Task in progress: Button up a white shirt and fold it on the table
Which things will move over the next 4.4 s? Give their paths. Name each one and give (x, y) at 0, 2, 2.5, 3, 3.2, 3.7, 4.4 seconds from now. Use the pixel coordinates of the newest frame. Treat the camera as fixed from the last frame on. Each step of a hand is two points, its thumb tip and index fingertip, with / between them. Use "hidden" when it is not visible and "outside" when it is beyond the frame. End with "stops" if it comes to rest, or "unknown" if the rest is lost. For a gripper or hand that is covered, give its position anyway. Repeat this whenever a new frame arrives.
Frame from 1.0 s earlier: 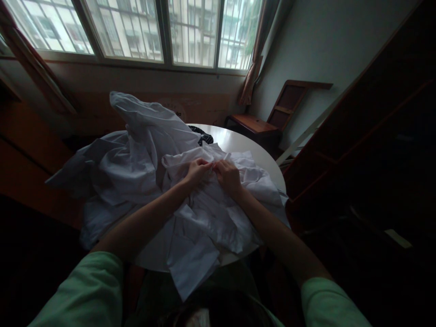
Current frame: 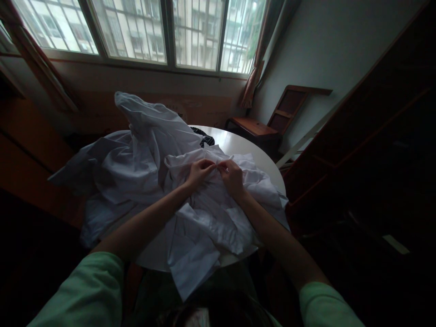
white shirt: (221, 193) (229, 190) (243, 162) (257, 136) (246, 156) stops
white shirt: (135, 161) (135, 161) (143, 164) (143, 165) (144, 161) (154, 163) (151, 163)
left hand: (218, 166)/(215, 167) (196, 209)/(199, 211) (174, 226)/(198, 220) (184, 216)/(192, 224) (166, 196)/(179, 195) (148, 181)/(141, 183) (132, 171)/(132, 171)
right hand: (220, 166)/(218, 168) (213, 247)/(208, 218) unknown

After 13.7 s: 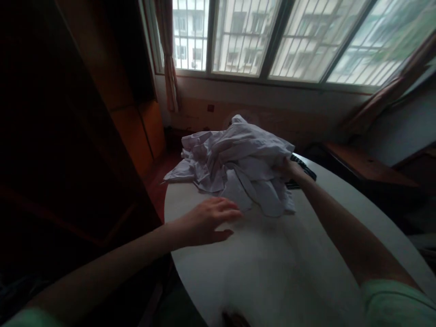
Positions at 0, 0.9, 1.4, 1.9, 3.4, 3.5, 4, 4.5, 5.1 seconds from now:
white shirt: (259, 159) (253, 163) stops
left hand: (224, 233)/(236, 219) (259, 225)/(268, 225) (279, 242)/(293, 235) (259, 232)/(262, 215) (266, 238)/(270, 223) stops

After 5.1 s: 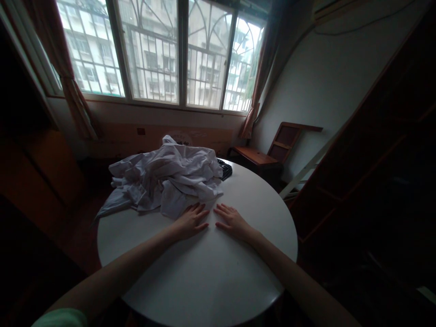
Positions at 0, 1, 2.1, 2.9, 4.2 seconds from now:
left hand: (208, 225)/(210, 213) (207, 224)/(211, 215) (200, 213)/(205, 215) (204, 221)/(208, 223) (204, 225)/(210, 225)
right hand: (216, 225)/(213, 210) (216, 224)/(214, 211) (226, 206)/(222, 205) (206, 186)/(203, 185) (173, 150)/(175, 151)

